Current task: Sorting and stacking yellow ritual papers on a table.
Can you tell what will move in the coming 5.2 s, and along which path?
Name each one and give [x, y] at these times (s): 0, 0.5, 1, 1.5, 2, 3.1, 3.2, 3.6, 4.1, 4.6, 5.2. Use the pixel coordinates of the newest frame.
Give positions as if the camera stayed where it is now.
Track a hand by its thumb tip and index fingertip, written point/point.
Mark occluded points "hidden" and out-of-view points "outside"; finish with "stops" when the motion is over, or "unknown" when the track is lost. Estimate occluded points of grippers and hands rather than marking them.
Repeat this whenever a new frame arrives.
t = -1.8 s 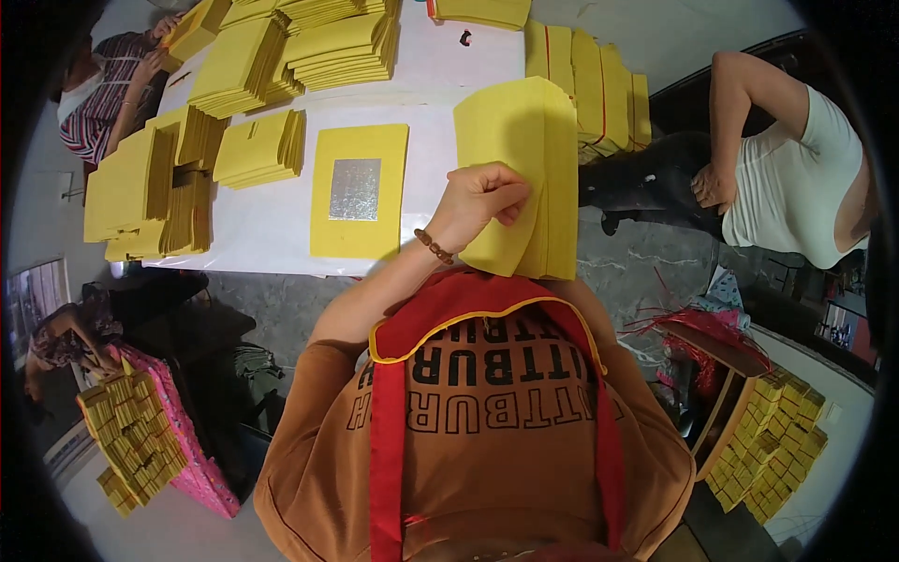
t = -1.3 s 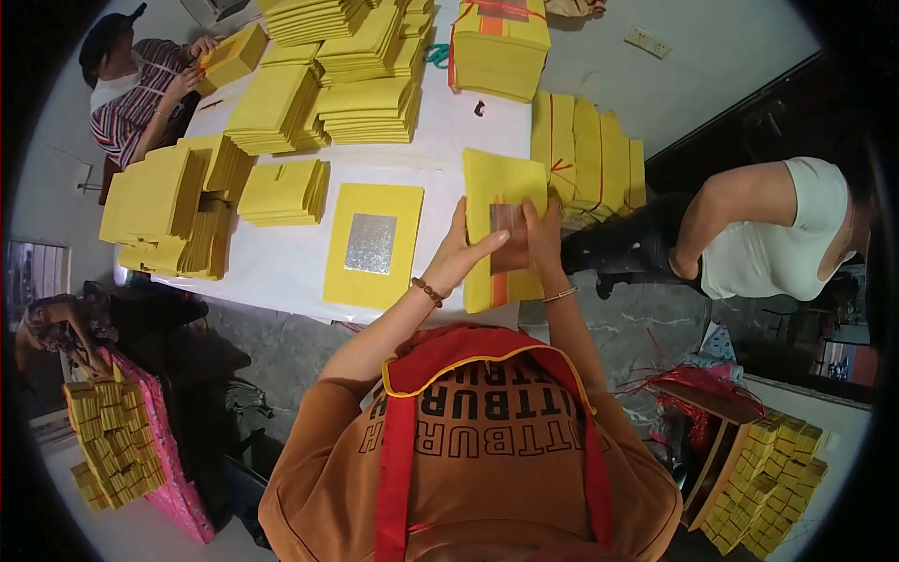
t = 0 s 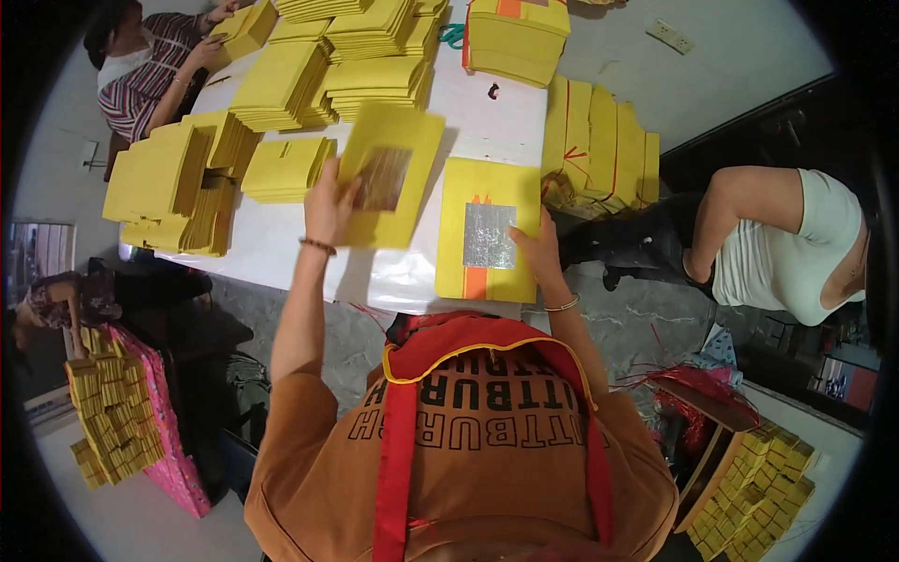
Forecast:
thin yellow paper stack with silver foil square: [386, 177] [491, 123] [493, 116] stops
left hand: [360, 181]/[351, 163] [497, 97]/[512, 92] [479, 115]/[493, 95] [432, 210]/[430, 195] [440, 218]/[435, 197] [460, 289]/[472, 250] [459, 289]/[471, 252] [453, 287]/[470, 253] [452, 284]/[469, 250] [454, 258]/[454, 255] [451, 249]/[449, 250]
right hand: [512, 231]/[525, 207] [510, 234]/[528, 208] [509, 238]/[529, 210] [502, 217]/[519, 194] [520, 221]/[537, 206] [504, 268]/[504, 251] [504, 268]/[504, 251] [520, 259]/[517, 245] [527, 263]/[525, 253] [531, 264]/[517, 263] [509, 275]/[519, 256]

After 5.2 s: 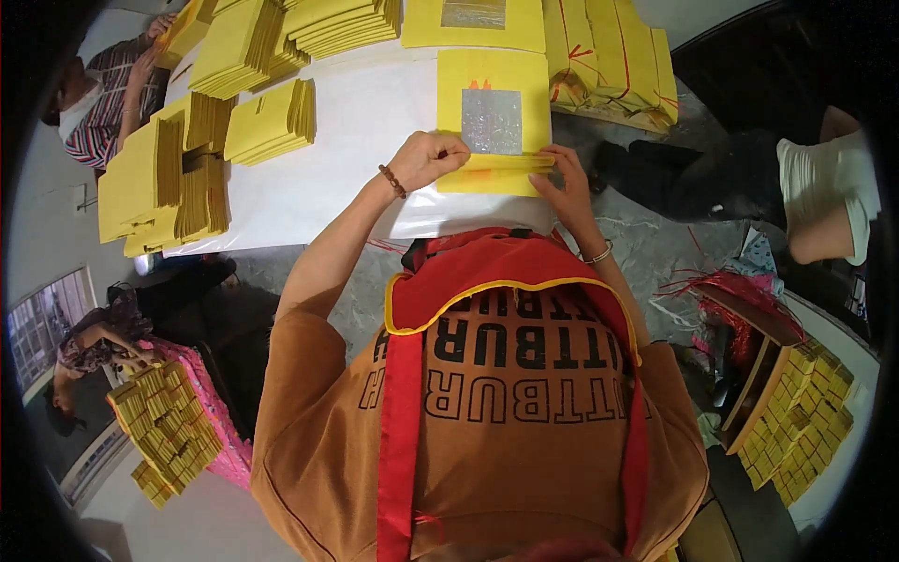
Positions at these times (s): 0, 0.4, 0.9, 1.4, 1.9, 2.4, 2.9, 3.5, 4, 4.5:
folded bunch of yellow ritual papers: [492, 118] [493, 114] [491, 118] [494, 158] [499, 125] [496, 124] [508, 124] [526, 114] [498, 118] [489, 131]
left hand: [462, 158]/[461, 160] [467, 168]/[465, 154] [441, 149]/[459, 134] [447, 187]/[460, 174] [460, 139]/[453, 141] [459, 137]/[443, 129] [507, 165]/[514, 126] [480, 137]/[476, 94] [486, 178]/[489, 123] [499, 166]/[511, 127]
right hand: [533, 177]/[541, 156] [535, 167]/[540, 151] [537, 161]/[552, 131] [534, 195]/[526, 178] [536, 158]/[548, 126] [532, 154]/[538, 134] [516, 158]/[526, 133] [479, 151]/[503, 110] [488, 163]/[494, 137] [530, 142]/[540, 114]

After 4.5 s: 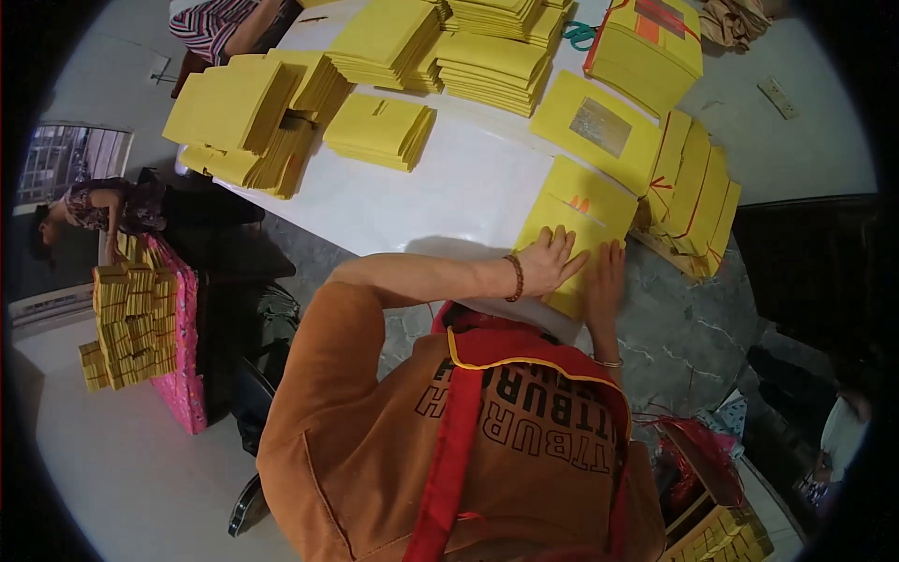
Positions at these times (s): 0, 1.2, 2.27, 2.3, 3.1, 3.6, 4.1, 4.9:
folded bunch of yellow ritual papers: [567, 250] [387, 128] [377, 120] stops
folded bunch of yellow ritual papers: hidden hidden hidden hidden [579, 239] [581, 237] [568, 272] [567, 248]
left hand: [557, 276]/[584, 250] [361, 154]/[391, 125] [527, 278]/[546, 253] [527, 284]/[547, 261] [536, 269]/[534, 265] [536, 269]/[540, 261] [513, 261]/[540, 263] [531, 241]/[530, 232]
right hand: [590, 267]/[610, 246] [632, 276]/[627, 265] [600, 287]/[608, 271] [595, 288]/[602, 273] [610, 277]/[592, 276] [592, 283]/[597, 269] [589, 304]/[593, 288] [589, 275]/[605, 257]

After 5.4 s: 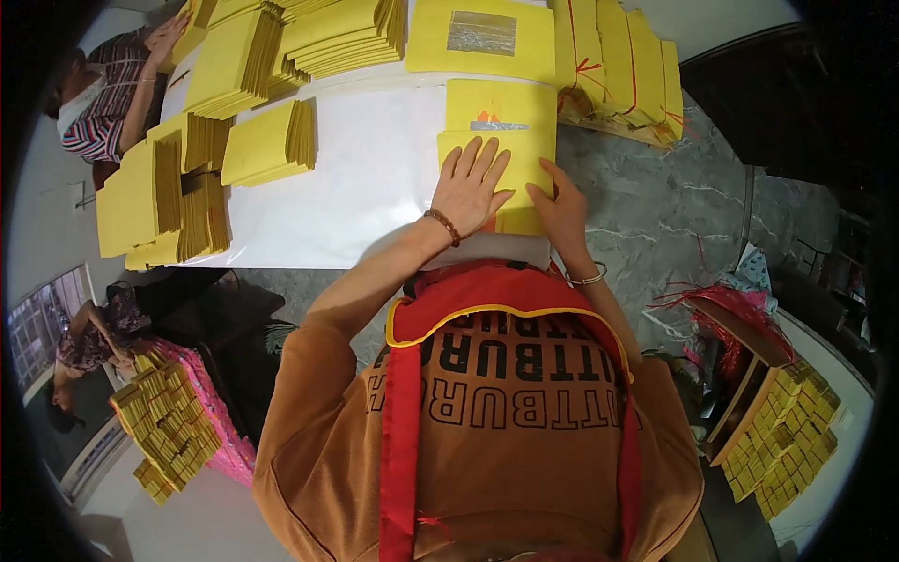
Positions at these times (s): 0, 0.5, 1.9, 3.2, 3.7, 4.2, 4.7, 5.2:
folded bunch of yellow ritual papers: [494, 169] [498, 171] [380, 126] stops
folded bunch of yellow ritual papers: hidden hidden hidden hidden [499, 149] [501, 148] [500, 153] [502, 179]
left hand: [507, 192]/[507, 155] [475, 188]/[479, 146] [371, 158]/[385, 125] [480, 231]/[487, 206] [476, 185]/[474, 186] [475, 178]/[475, 183] [466, 189]/[474, 175] [446, 199]/[470, 183]
right hand: [533, 187]/[544, 162] [488, 180]/[497, 144] [571, 173]/[580, 156] [541, 193]/[540, 179] [568, 175]/[544, 167] [539, 192]/[541, 171] [541, 193]/[540, 177] [545, 208]/[548, 189]

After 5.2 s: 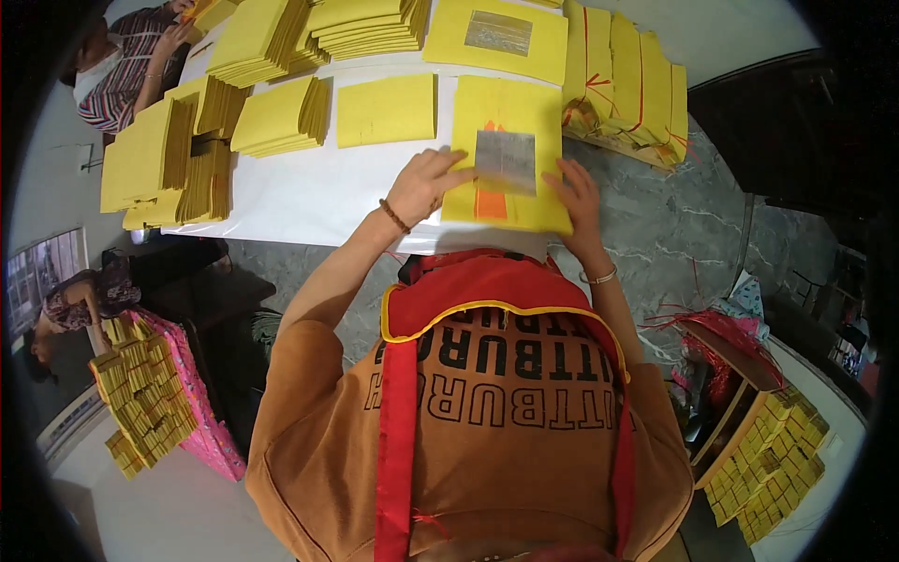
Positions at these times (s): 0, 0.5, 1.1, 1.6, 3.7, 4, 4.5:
folded bunch of yellow ritual papers: [506, 164] [507, 159] [504, 156] [498, 150] [382, 105] stops
left hand: [450, 184]/[474, 169] [463, 168]/[456, 178] [509, 177]/[518, 141] [501, 186]/[507, 146] [480, 220]/[491, 191] [477, 195]/[474, 192] [472, 184]/[470, 184]
right hand: [545, 201]/[549, 182] [540, 185]/[547, 164] [538, 182]/[551, 156] [509, 193]/[518, 162] [539, 186]/[533, 174] [564, 173]/[541, 168] [565, 171]/[539, 167]

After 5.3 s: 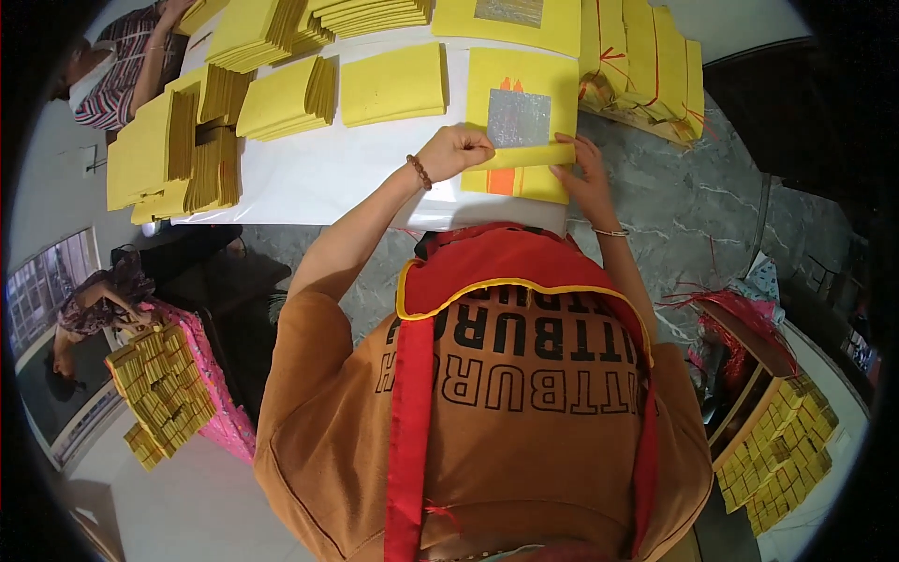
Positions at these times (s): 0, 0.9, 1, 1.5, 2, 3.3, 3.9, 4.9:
folded bunch of yellow ritual papers: [520, 115] [522, 142] [520, 141] [518, 139] [519, 141] [391, 87] [385, 81] [385, 81]
left hand: [489, 157]/[488, 159] [478, 151]/[474, 151] [478, 147]/[475, 144] [477, 138]/[463, 135] [530, 191]/[539, 144] [396, 120]/[400, 81] [489, 192]/[503, 169] [479, 151]/[481, 153]
right hand: [557, 166]/[554, 148] [559, 167]/[561, 147] [558, 158]/[567, 136] [558, 153]/[566, 132] [553, 159]/[564, 137] [597, 149]/[595, 135] [549, 166]/[549, 154] [558, 166]/[571, 135]

